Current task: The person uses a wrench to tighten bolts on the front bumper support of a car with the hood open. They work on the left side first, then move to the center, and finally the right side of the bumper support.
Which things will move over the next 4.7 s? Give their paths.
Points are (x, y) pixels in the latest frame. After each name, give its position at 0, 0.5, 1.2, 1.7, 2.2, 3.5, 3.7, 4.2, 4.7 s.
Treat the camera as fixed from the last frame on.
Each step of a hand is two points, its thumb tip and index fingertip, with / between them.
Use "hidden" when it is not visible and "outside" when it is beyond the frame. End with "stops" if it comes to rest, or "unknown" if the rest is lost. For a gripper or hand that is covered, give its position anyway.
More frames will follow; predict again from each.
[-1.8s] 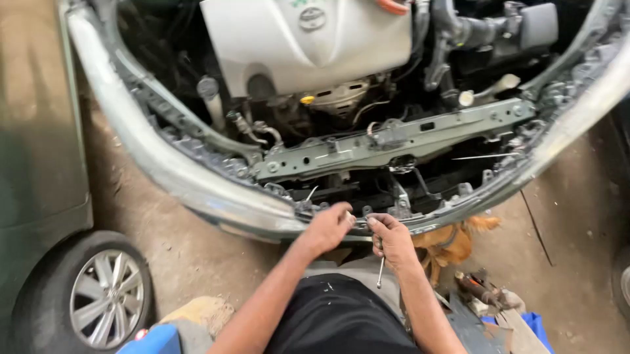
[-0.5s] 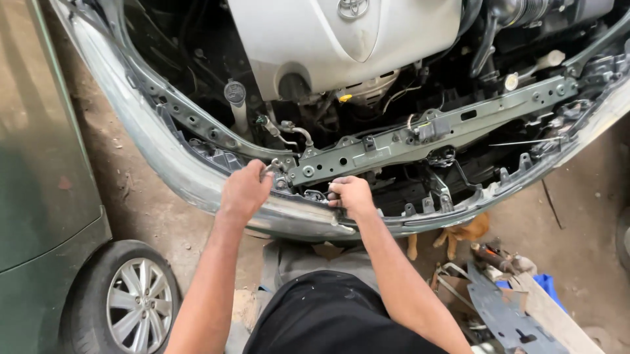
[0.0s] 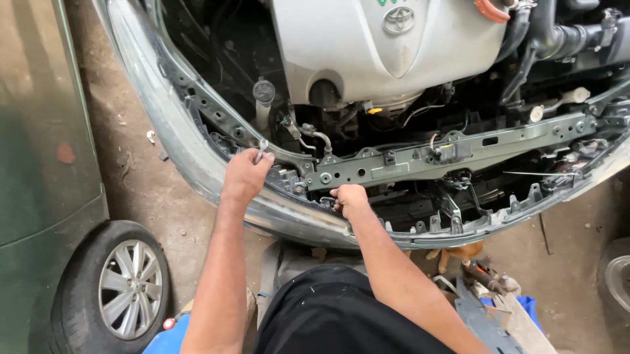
right hand: (332, 191)/(332, 192) (332, 191)/(337, 193) (332, 188)/(335, 190) (332, 190)/(335, 191) (332, 190)/(334, 192) (319, 195)/(327, 197) stops

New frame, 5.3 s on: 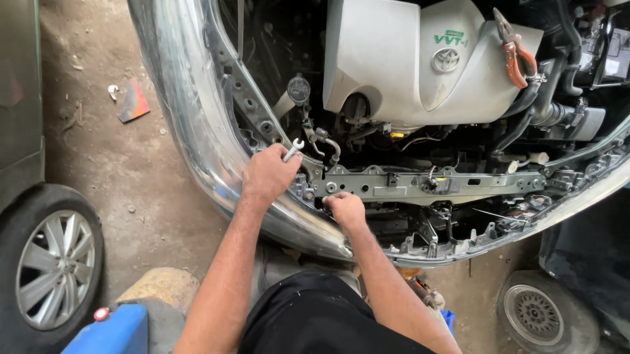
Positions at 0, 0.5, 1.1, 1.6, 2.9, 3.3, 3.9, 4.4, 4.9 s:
small silver combination wrench: (291, 152) (287, 150) (285, 150) (282, 150) (282, 150) (282, 151) (280, 152) stops
right hand: (325, 202)/(330, 205) (346, 188)/(342, 185) (324, 201)/(316, 197) (320, 207)/(315, 206) (321, 203)/(322, 200) (322, 205)/(321, 203) (320, 206)/(321, 202) (319, 207)/(320, 205) (319, 209)/(317, 208)

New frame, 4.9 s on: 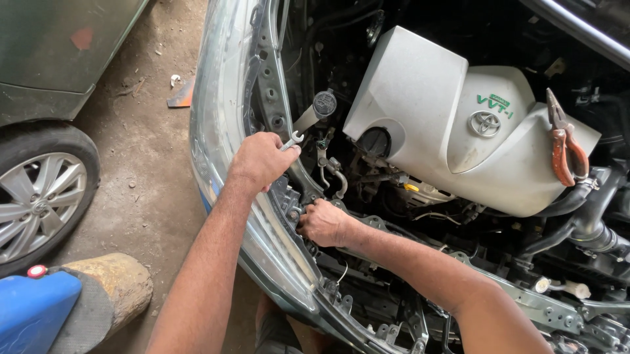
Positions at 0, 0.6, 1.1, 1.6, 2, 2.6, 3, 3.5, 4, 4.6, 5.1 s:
small silver combination wrench: (288, 145) (287, 146) (291, 148) (291, 148) (290, 147) (287, 147) (288, 145) (287, 146) (287, 144) (286, 147) (303, 138)
left hand: (298, 150)/(281, 161) (299, 151)/(282, 163) (300, 152)/(284, 164) (300, 152)/(284, 165) (299, 153)/(283, 164) (297, 152)/(281, 165) (298, 152)/(281, 165) (295, 151)/(278, 166) (296, 148)/(280, 160) (295, 151)/(277, 168) (307, 148)/(296, 160)
right hand: (309, 233)/(306, 231) (307, 233)/(308, 231) (311, 234)/(313, 232) (309, 234)/(311, 232) (309, 234)/(304, 230) (310, 234)/(306, 231) (311, 234)/(303, 231) (309, 235)/(303, 232) (314, 231)/(303, 227) (309, 236)/(309, 234) (334, 228)/(328, 226)

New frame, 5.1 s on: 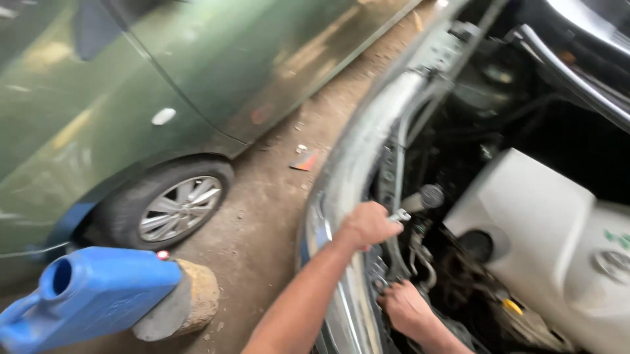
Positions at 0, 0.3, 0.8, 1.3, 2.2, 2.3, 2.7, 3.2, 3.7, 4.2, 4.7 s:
small silver combination wrench: (396, 217) (396, 215) (399, 222) (399, 223) (397, 223) (395, 221) (380, 219) stops
left hand: (398, 227)/(383, 234) (400, 224)/(380, 237) (402, 232)/(385, 239) (402, 230)/(384, 239) (399, 231)/(380, 241) (397, 229)/(380, 234) (388, 226)/(367, 234) (390, 225)/(371, 232) stops
right hand: (390, 312)/(384, 307) (398, 310)/(395, 304) (393, 320)/(391, 314) (390, 317)/(388, 314) (388, 318)/(384, 311) (385, 320)/(379, 310) (365, 310)/(360, 303) (369, 307)/(362, 300) (363, 304)/(359, 299) stops

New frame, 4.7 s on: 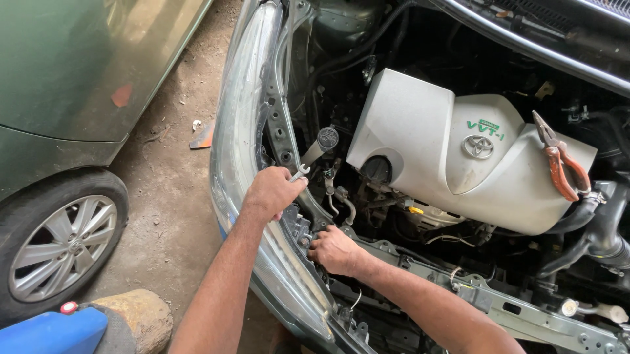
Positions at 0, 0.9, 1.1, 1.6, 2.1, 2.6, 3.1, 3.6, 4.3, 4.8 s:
small silver combination wrench: (296, 176) (296, 174) (296, 175) (296, 174) (295, 174) (295, 175) (297, 174) (339, 241) (347, 263) (339, 261)
left hand: (305, 179)/(291, 192) (304, 180)/(290, 192) (304, 179)/(290, 192) (305, 179)/(291, 190) (303, 179)/(290, 191) (304, 180)/(290, 191) (304, 180)/(290, 192) (338, 213)/(348, 229) (354, 281)/(340, 273) (352, 280)/(357, 275)
right hand: (320, 261)/(315, 257) (320, 260)/(314, 256) (322, 259)/(314, 256) (321, 259)/(315, 256) (319, 260)/(314, 256) (319, 261)/(311, 257) (322, 259)/(311, 254) (342, 265)/(343, 249) (362, 277)/(366, 275) (351, 278)/(354, 273)

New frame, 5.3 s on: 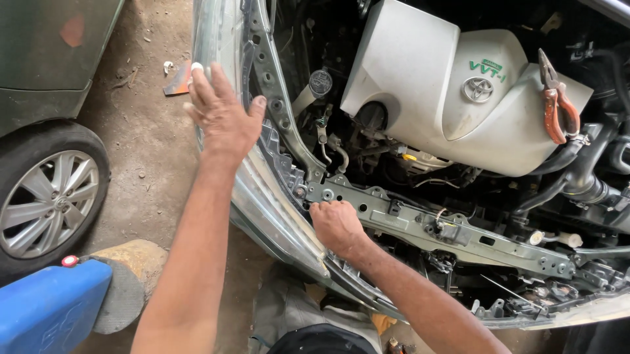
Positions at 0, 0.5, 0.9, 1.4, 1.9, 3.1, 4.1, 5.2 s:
small silver combination wrench: (317, 205) (325, 211) (330, 214) (318, 205) (310, 200) (309, 203) (326, 217) (310, 212)
left hand: (260, 97)/(206, 62) (265, 106)/(216, 63) (261, 105)/(215, 64) (262, 104)/(214, 61) (261, 103)/(216, 62) (261, 106)/(213, 63) stops
right hand: (319, 218)/(320, 218) (339, 223)/(339, 222) (341, 224)/(346, 227) (327, 214)/(333, 218) (321, 211)/(320, 210) (321, 216)/(323, 215) (338, 229)/(340, 229) (321, 225)/(323, 224)

